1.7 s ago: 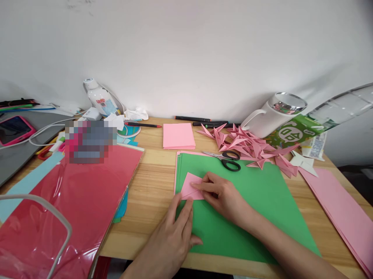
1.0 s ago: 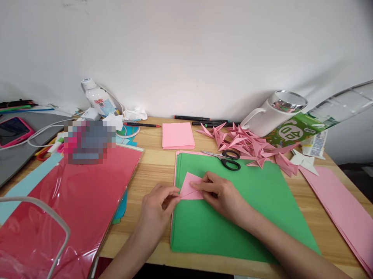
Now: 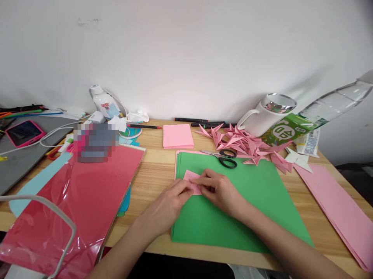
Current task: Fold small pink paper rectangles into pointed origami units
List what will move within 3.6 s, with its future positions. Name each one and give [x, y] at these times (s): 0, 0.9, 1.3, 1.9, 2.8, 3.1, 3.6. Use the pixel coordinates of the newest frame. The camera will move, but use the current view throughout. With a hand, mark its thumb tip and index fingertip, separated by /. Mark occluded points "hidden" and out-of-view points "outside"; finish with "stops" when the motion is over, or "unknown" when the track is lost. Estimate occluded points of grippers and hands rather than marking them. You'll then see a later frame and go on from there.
folded pink origami paper: [193, 183] [197, 184] [201, 188] [201, 193] stops
left hand: [193, 198]/[200, 198] [192, 207]/[193, 203] [191, 203]/[197, 201] [185, 201]/[196, 198] [184, 198]/[194, 195] [186, 200]/[194, 196] [185, 202]/[194, 195]
right hand: [200, 185]/[189, 183] [207, 194]/[210, 197] [208, 177]/[203, 170] [203, 181]/[200, 183] [200, 188]/[195, 190] [201, 188]/[195, 189] [201, 184]/[192, 179]

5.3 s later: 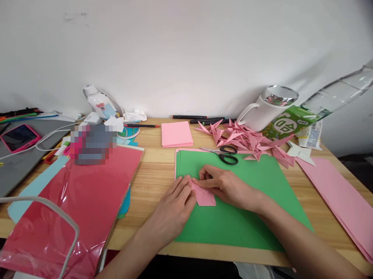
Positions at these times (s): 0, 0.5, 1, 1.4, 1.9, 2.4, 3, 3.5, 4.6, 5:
folded pink origami paper: [203, 194] [203, 193] [205, 195] [204, 194] [204, 195] [204, 194] [202, 193] [205, 191] [194, 180] [192, 168]
left hand: [187, 202]/[195, 194] [187, 200]/[195, 194] [191, 201]/[196, 188] [197, 207]/[198, 189] [205, 219]/[201, 192] [206, 219]/[204, 193] [204, 215]/[204, 195] [207, 211]/[206, 193] [198, 182]/[190, 187] [196, 165]/[189, 171]
right hand: [203, 186]/[195, 191] [204, 186]/[193, 188] [203, 187]/[197, 190] [207, 188]/[203, 193] [207, 189]/[206, 197] [207, 190]/[204, 196] [221, 195]/[202, 191] [221, 193]/[212, 185] [199, 177]/[203, 165] [198, 166]/[198, 162]

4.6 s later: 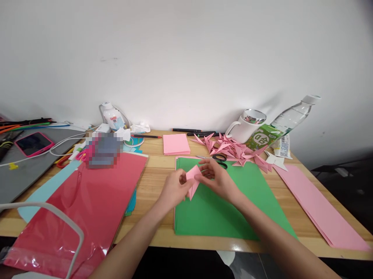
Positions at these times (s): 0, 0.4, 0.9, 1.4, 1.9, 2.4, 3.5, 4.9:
folded pink origami paper: [193, 180] [191, 169] [194, 174] [196, 173] [196, 176] [196, 177] [193, 173] [195, 173]
left hand: [196, 181]/[190, 185] [194, 166]/[189, 172] [197, 170]/[193, 168] [195, 171]/[193, 169] [196, 172]/[192, 175] [197, 170]/[190, 166] [195, 169]/[186, 165] [202, 174]/[198, 178]
right hand: [197, 177]/[200, 168] [196, 167]/[195, 165] [196, 171]/[195, 168] stops

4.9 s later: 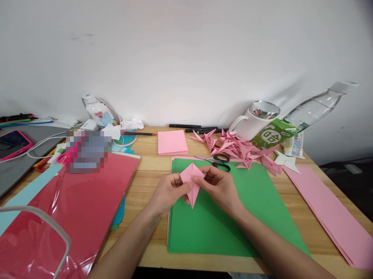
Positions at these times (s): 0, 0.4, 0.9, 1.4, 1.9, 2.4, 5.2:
folded pink origami paper: [192, 182] [198, 176] [194, 182] [191, 180] [192, 179] [193, 187] [199, 167]
left hand: [200, 184]/[195, 186] [207, 195]/[197, 198] [194, 177]/[186, 177] [193, 179]/[190, 177] [189, 179]/[194, 179] [192, 179]/[189, 177] unknown
right hand: [193, 181]/[195, 176] [198, 174]/[197, 174] [192, 181]/[204, 177] [194, 180]/[194, 175] [196, 180]/[193, 179] [195, 179]/[195, 181] [204, 168]/[202, 165]

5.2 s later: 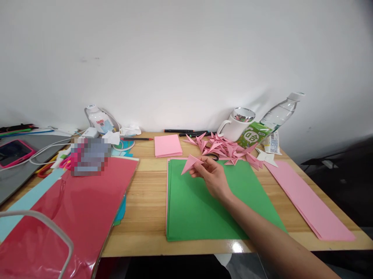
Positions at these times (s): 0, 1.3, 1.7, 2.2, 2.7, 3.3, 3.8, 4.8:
folded pink origami paper: [191, 164] [187, 166] [189, 158] [180, 166] [179, 168] [181, 169] [180, 171] [186, 171]
right hand: [195, 164]/[194, 162] [195, 172]/[192, 167] [194, 166]/[193, 162] [190, 170]/[189, 168] [194, 171]/[188, 170] [196, 172]/[189, 171] [193, 173]/[189, 164] [189, 168]/[190, 179]

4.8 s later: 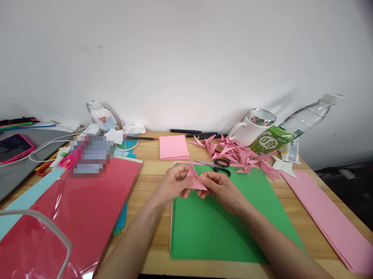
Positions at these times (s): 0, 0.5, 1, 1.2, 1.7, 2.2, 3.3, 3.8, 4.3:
folded pink origami paper: [195, 180] [197, 181] [197, 180] [194, 175] [199, 175] [199, 179] [202, 173] stops
left hand: [202, 178]/[195, 180] [200, 179]/[201, 173] [201, 177]/[201, 171] [199, 174]/[197, 171] [198, 169]/[198, 178] [199, 178]/[196, 184] [201, 178]/[198, 186] [203, 180]/[198, 187] [205, 179]/[199, 186]
right hand: [198, 177]/[199, 189] [199, 177]/[201, 186] [198, 176]/[201, 185] [199, 176]/[199, 177] [199, 175]/[201, 180] [198, 180]/[202, 183] [203, 172]/[205, 178] [200, 178]/[204, 177] [201, 176]/[204, 174]

